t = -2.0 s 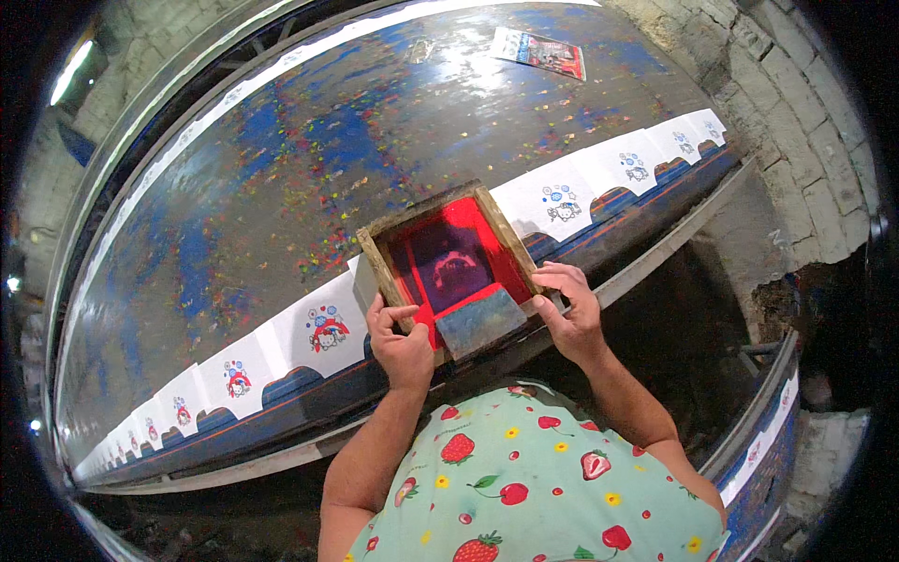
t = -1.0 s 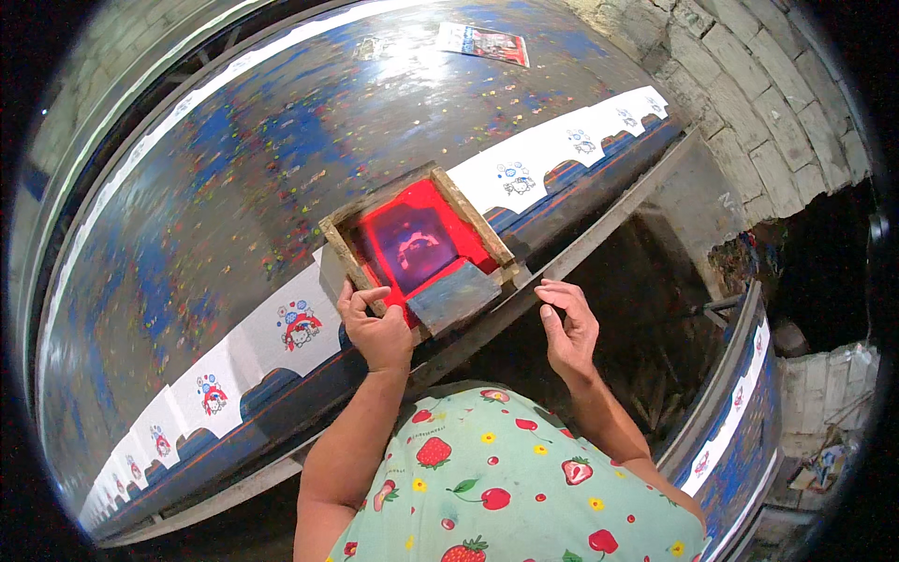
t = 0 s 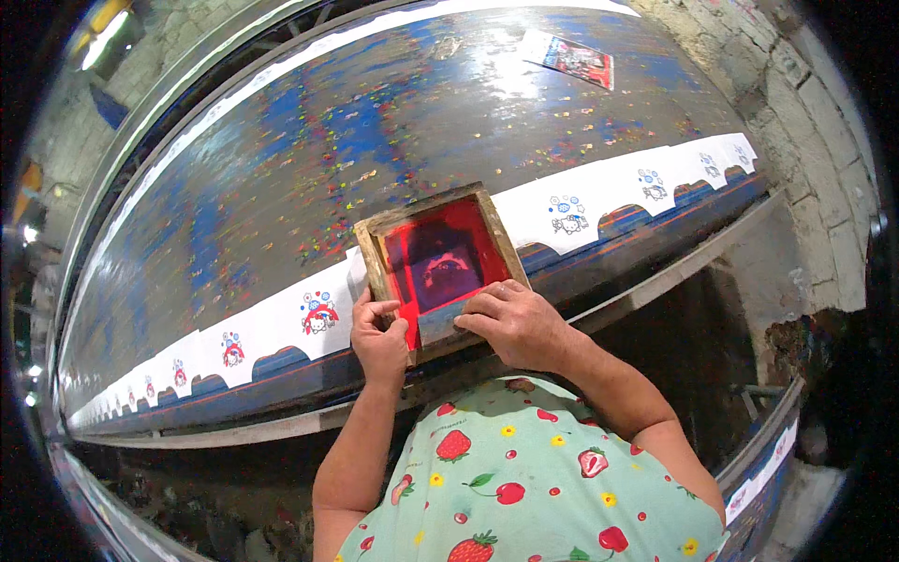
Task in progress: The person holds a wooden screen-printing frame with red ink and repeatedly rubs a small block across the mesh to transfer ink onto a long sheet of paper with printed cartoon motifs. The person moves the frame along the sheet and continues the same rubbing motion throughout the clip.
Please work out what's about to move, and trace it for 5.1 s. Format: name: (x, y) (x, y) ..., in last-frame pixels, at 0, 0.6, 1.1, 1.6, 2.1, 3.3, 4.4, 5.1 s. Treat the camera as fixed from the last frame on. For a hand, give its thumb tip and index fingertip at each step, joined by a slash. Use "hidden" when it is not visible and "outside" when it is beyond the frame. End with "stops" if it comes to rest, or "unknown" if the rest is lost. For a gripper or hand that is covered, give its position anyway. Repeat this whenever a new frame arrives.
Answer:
wooden screen-printing frame with red ink: (441, 270) (446, 273) (452, 267) (454, 258) (454, 262) (565, 226) (541, 231) (556, 228)
flat blue-grey squeegee block: (449, 323) (451, 287) (446, 236) (478, 309) (490, 313) (570, 293) (582, 278) (559, 239)
left hand: (398, 319)/(397, 306) (399, 313)/(398, 300) (414, 307)/(417, 299) (416, 301)/(420, 291) (421, 307)/(410, 276) (511, 283)/(513, 266) (504, 276)/(504, 263) (513, 272)/(516, 262)
right hand: (480, 334)/(463, 320) (486, 284)/(462, 273) (473, 237)/(448, 233) (500, 331)/(473, 318) (526, 296)/(521, 274) (633, 277)/(629, 249) (627, 276)/(630, 254) (592, 229)/(580, 227)

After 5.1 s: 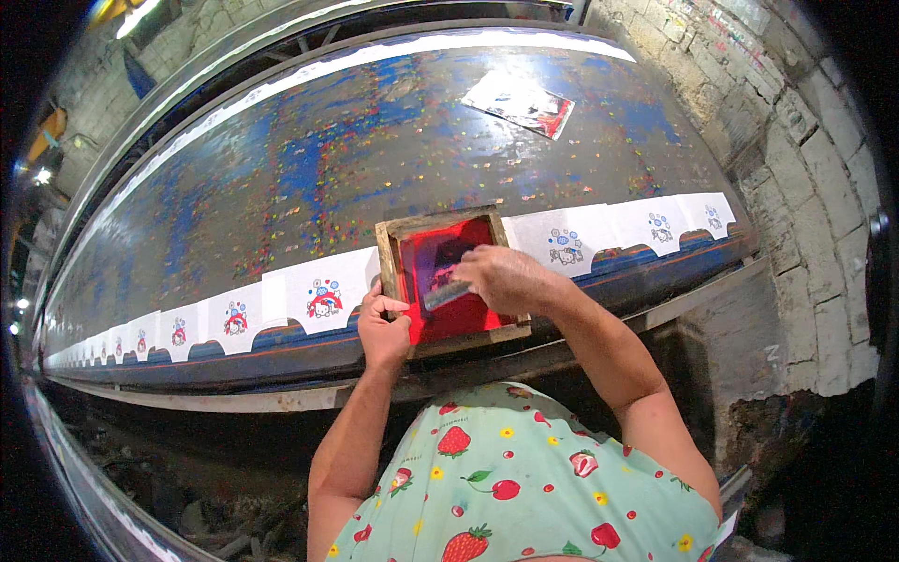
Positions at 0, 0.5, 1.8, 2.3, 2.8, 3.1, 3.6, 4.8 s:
wooden screen-printing frame with red ink: (452, 281) (453, 284) (558, 255) (561, 256) (545, 263) (549, 260) (557, 261) (595, 241)
flat blue-grey squeegee block: (452, 292) (449, 266) (567, 308) (568, 309) (586, 302) (574, 303) (557, 224) (607, 294)
left hand: (402, 316)/(403, 308) (406, 319)/(408, 313) (502, 298)/(505, 287) (501, 302)/(503, 289) (502, 300)/(504, 290) (502, 290)/(503, 281) (507, 285)/(506, 269) (549, 286)/(553, 270)
right hand: (476, 288)/(463, 284) (475, 273)/(454, 263) (610, 308)/(614, 285) (617, 310)/(622, 287) (607, 319)/(608, 299) (598, 306)/(586, 294) (581, 229)/(566, 219) (642, 295)/(646, 275)

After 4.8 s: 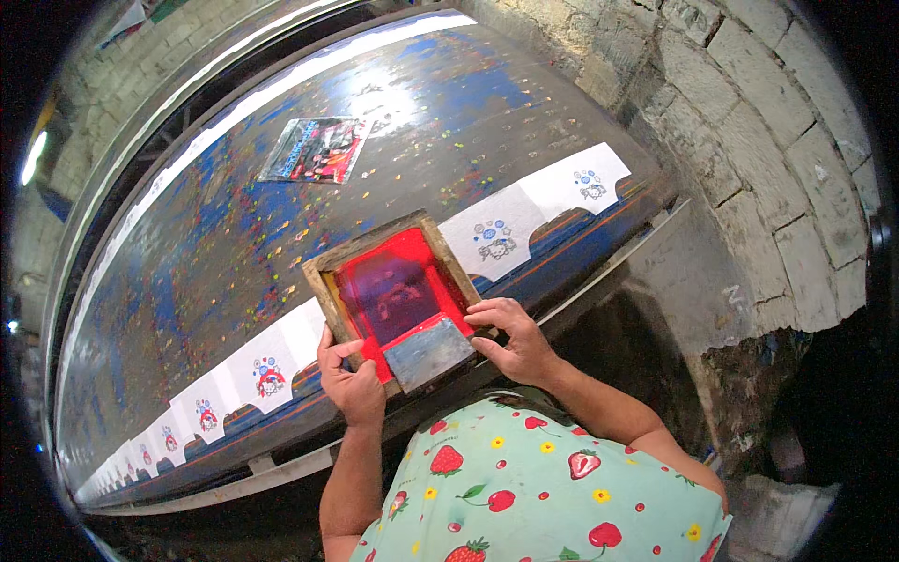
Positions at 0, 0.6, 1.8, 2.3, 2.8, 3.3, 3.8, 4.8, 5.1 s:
wooden screen-printing frame with red ink: (396, 298) (490, 251) (486, 255) (490, 256) (491, 258) (491, 254) (511, 231) (588, 198) (590, 192)
flat blue-grey squeegee block: (427, 354) (518, 297) (524, 295) (481, 217) (495, 251) (522, 298) (543, 284) (612, 238) (613, 233)
left hand: (365, 360)/(360, 345) (452, 312)/(446, 295) (455, 310)/(457, 301) (449, 303)/(456, 296) (455, 307)/(460, 297) (464, 307)/(459, 290) (481, 292)/(478, 273) (557, 252)/(552, 235) (556, 249)/(550, 234)
right hand: (474, 343)/(471, 319) (564, 290)/(562, 267) (543, 302)/(534, 293) (504, 208)/(486, 203) (520, 256)/(505, 249) (543, 314)/(529, 299) (584, 269)/(581, 247) (649, 232)/(647, 212) (652, 225)/(651, 206)

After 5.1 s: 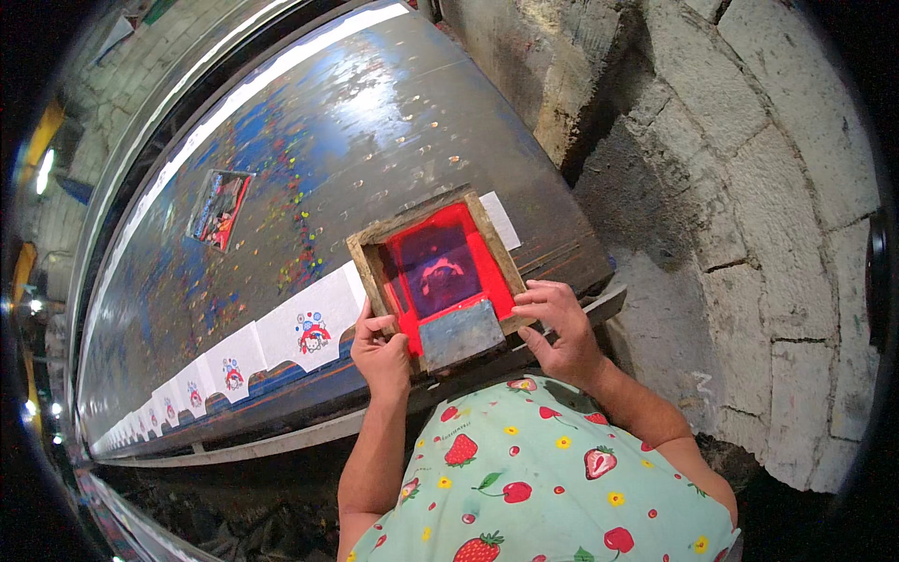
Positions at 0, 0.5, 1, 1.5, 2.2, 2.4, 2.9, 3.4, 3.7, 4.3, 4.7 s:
wooden screen-printing frame with red ink: (441, 275) (439, 277) (441, 275) (442, 277) (443, 279) (444, 276) (444, 276) (484, 243) (543, 231) (530, 281) (521, 291)
flat blue-grey squeegee block: (461, 334) (457, 336) (458, 334) (459, 330) (435, 270) (448, 306) (461, 332) (519, 307) (590, 279) (598, 310) (596, 296)
left hand: (400, 335)/(389, 320) (401, 336)/(391, 326) (403, 336)/(398, 328) (404, 334)/(402, 328) (407, 330)/(407, 324) (408, 330)/(409, 324) (410, 330)/(406, 322) (443, 317)/(426, 305) (524, 300)/(514, 291) (534, 356)/(511, 352) (548, 363)/(520, 370)
right hand: (520, 335)/(517, 314) (495, 363)/(484, 351) (483, 356)/(468, 344) (489, 324)/(472, 314) (463, 271)/(445, 265) (478, 311)/(457, 302) (487, 353)/(473, 330) (580, 225)/(561, 211) (611, 193)/(587, 183) (591, 213)/(562, 206) (561, 208)/(526, 207)

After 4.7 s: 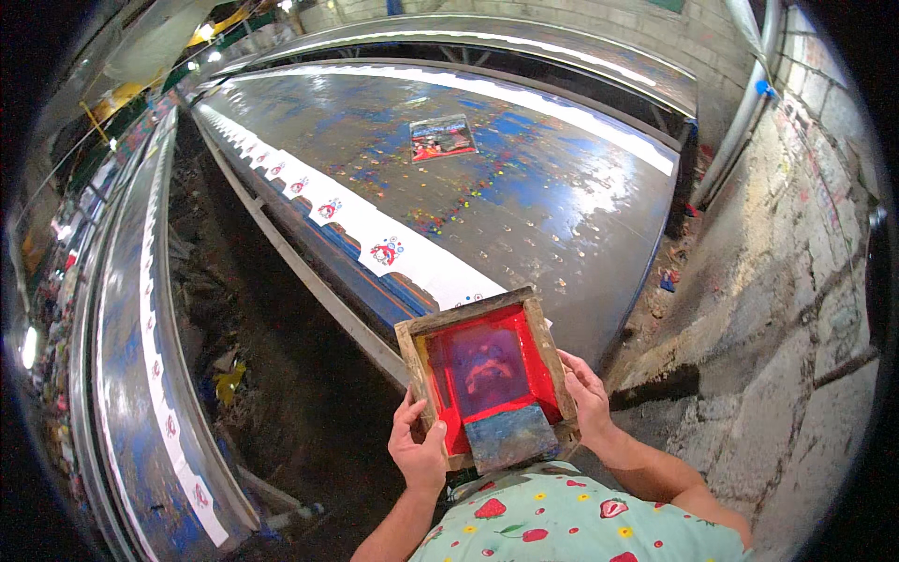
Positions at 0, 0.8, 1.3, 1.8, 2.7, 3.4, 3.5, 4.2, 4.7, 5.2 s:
wooden screen-printing frame with red ink: (486, 377) (471, 381) (482, 362) (521, 313) (551, 242) (598, 197) (599, 194) (637, 161) (658, 136) (657, 118)
flat blue-grey squeegee block: (511, 438) (511, 433) (532, 404) (576, 347) (597, 276) (635, 226) (636, 224) (666, 185) (683, 156) (680, 134)
left hand: (441, 425)/(426, 403) (439, 440)/(422, 424) (461, 431)/(445, 415) (516, 379)/(499, 370) (545, 298)/(533, 288) (595, 231)/(582, 223) (596, 228)/(583, 221) (639, 180)/(628, 175) (662, 150)/(652, 145) (666, 129)/(646, 120)
right hand: (566, 374)/(554, 351) (546, 358)/(529, 339) (550, 327)/(529, 314) (573, 280)/(552, 274) (600, 221)/(580, 218) (635, 189)/(620, 185) (638, 187)/(623, 183) (664, 161)/(653, 158) (682, 138)/(670, 137) (679, 118)/(668, 120)

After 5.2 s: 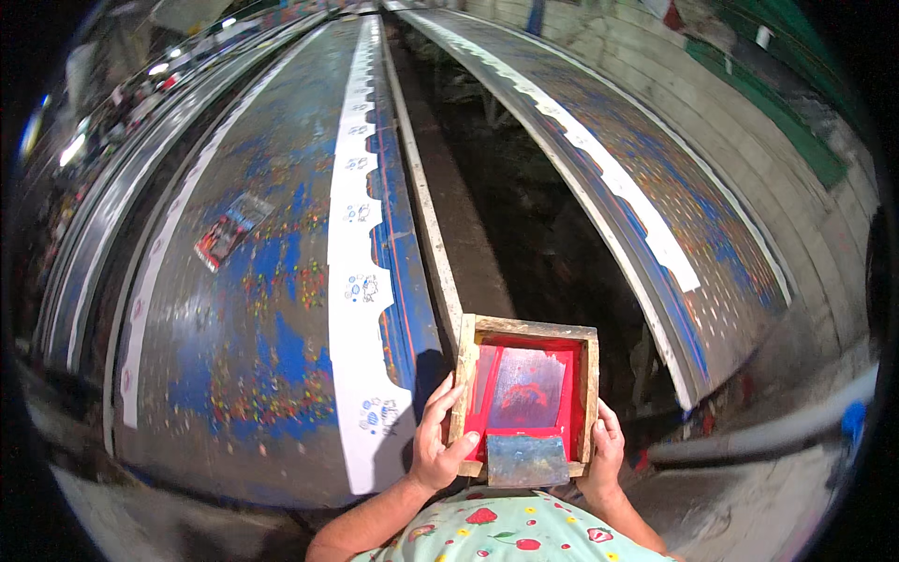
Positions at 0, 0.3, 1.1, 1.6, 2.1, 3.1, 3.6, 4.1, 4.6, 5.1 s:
wooden screen-printing frame with red ink: (525, 396) (573, 372) (429, 441) (380, 455) (387, 417) stops
flat blue-grey squeegee block: (527, 461) (597, 429) (495, 456) (445, 441) (443, 404) (441, 407) (437, 417) (427, 416) (350, 416) (424, 419)
left hand: (474, 439)/(461, 390) (540, 423)/(521, 390) (439, 501)/(397, 496) (426, 502)/(401, 503) (425, 463)/(406, 460) (422, 465)/(406, 465) (420, 472)/(405, 472) (408, 473)/(392, 470) (408, 466)/(393, 462) (412, 465)/(395, 466)
right hand: (597, 422)/(589, 401) (639, 369)/(621, 354) (483, 381)/(462, 376) (408, 394)/(386, 390) (407, 360)/(392, 357) (406, 353)/(389, 356) (457, 394)/(434, 409) (424, 381)/(412, 401) (361, 389)/(345, 409) (437, 393)/(421, 412)

